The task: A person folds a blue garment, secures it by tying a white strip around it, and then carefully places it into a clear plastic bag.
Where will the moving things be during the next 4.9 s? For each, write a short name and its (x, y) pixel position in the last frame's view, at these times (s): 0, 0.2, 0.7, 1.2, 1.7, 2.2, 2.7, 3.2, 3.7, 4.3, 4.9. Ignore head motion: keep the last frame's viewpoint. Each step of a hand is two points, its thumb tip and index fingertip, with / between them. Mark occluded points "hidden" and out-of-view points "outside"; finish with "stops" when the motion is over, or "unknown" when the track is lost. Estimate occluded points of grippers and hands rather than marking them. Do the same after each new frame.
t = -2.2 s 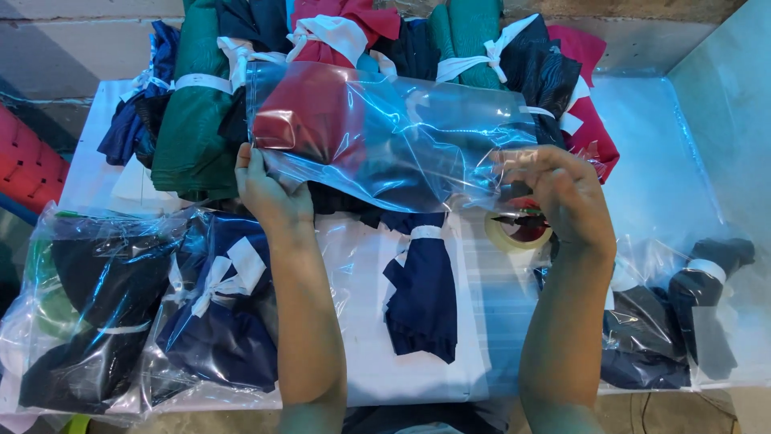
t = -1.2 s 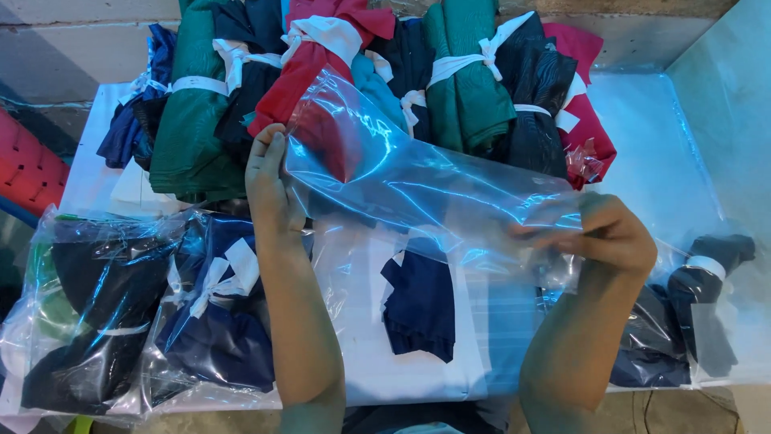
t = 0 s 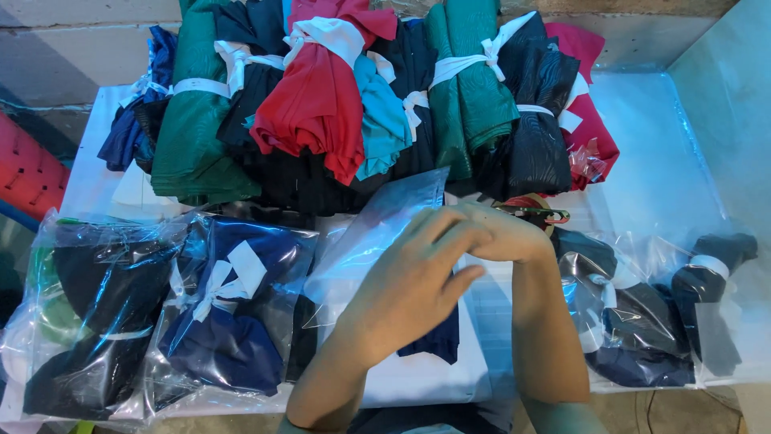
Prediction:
clear plastic bag: (373, 241) (359, 244) (316, 260) (321, 269) (367, 255) (480, 198) (499, 185) (467, 210) (472, 215) (473, 234) (502, 232)
left hand: (481, 272)/(486, 244) (468, 264)/(453, 261) (403, 236)/(383, 203) (395, 235)/(390, 240) (505, 263)/(493, 276) (602, 391)/(588, 373) (389, 151)/(369, 113) (410, 127)/(405, 128) (405, 146)/(408, 135) (382, 138)/(422, 135) (399, 145)/(448, 150)
right hand: (440, 237)/(408, 224) (437, 236)/(402, 214) (436, 238)/(406, 232) (429, 237)/(413, 251) (385, 217)/(372, 191) (505, 148)/(469, 106) (546, 142)/(461, 103) (399, 199)/(414, 137) (435, 168)/(440, 132) (451, 159)/(430, 163) (466, 151)/(469, 130)

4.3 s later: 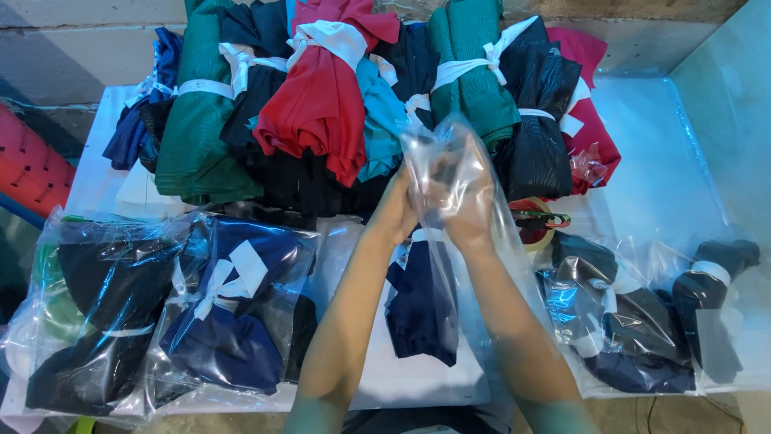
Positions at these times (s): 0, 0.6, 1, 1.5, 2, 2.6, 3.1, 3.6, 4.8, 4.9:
clear plastic bag: (470, 235) (499, 234) (461, 240) (455, 242) (453, 241) (455, 236) (482, 224) (477, 226) (444, 226) (444, 214)
left hand: (381, 140)/(421, 137) (398, 146)/(446, 152) (371, 151)/(392, 112) (413, 156)/(422, 118) (392, 149)/(399, 137) (413, 154)/(415, 145) (396, 155)/(385, 148) (375, 152)/(377, 139) (350, 128)/(404, 121) (384, 141)/(396, 126)
right hand: (449, 161)/(428, 165) (464, 153)/(467, 132) (400, 215)/(426, 128) (391, 220)/(415, 151) (384, 219)/(379, 188) (388, 185)/(408, 141) (431, 173)/(437, 124) (406, 205)/(401, 159) (388, 244)/(449, 122) (397, 208)/(417, 141)

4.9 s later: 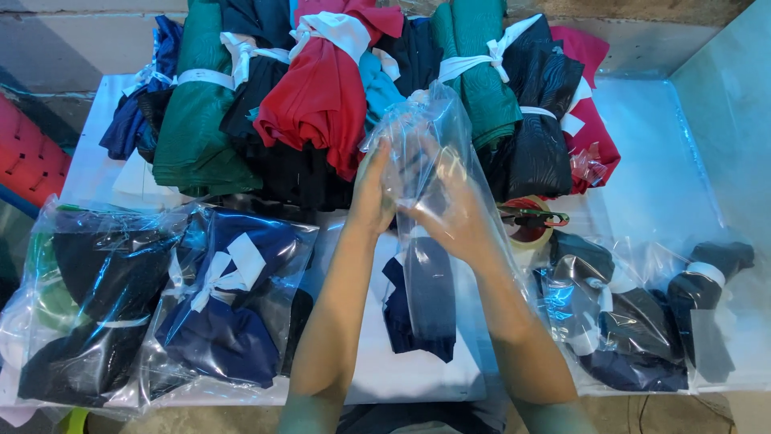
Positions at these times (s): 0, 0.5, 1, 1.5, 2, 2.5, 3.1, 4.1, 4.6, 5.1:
clear plastic bag: (446, 211) (481, 166) (474, 159) (459, 157) (433, 143) (429, 142) (426, 148) (297, 225) (291, 226) (287, 220)
navy garment tied with white strip: (419, 277) (419, 277) (419, 277) (419, 277) (419, 277) (419, 277) (419, 277) (419, 277) (431, 269) (510, 193)
left hand: (386, 136)/(399, 122) (340, 128)/(359, 104) (342, 144)/(334, 116) (330, 139)/(337, 157) (299, 139)/(301, 139) (287, 144)/(293, 143) (301, 157)/(287, 151) (379, 169)/(372, 158) (375, 167)/(361, 150) (369, 165)/(357, 143)
right hand: (399, 204)/(420, 137) (432, 186)/(474, 110) (482, 169)/(480, 120) (559, 169)/(514, 135) (525, 181)/(527, 174) (531, 221)/(521, 166) (534, 197)/(523, 191) (471, 190)/(466, 207) (405, 235)/(427, 210) (528, 180)/(525, 166)

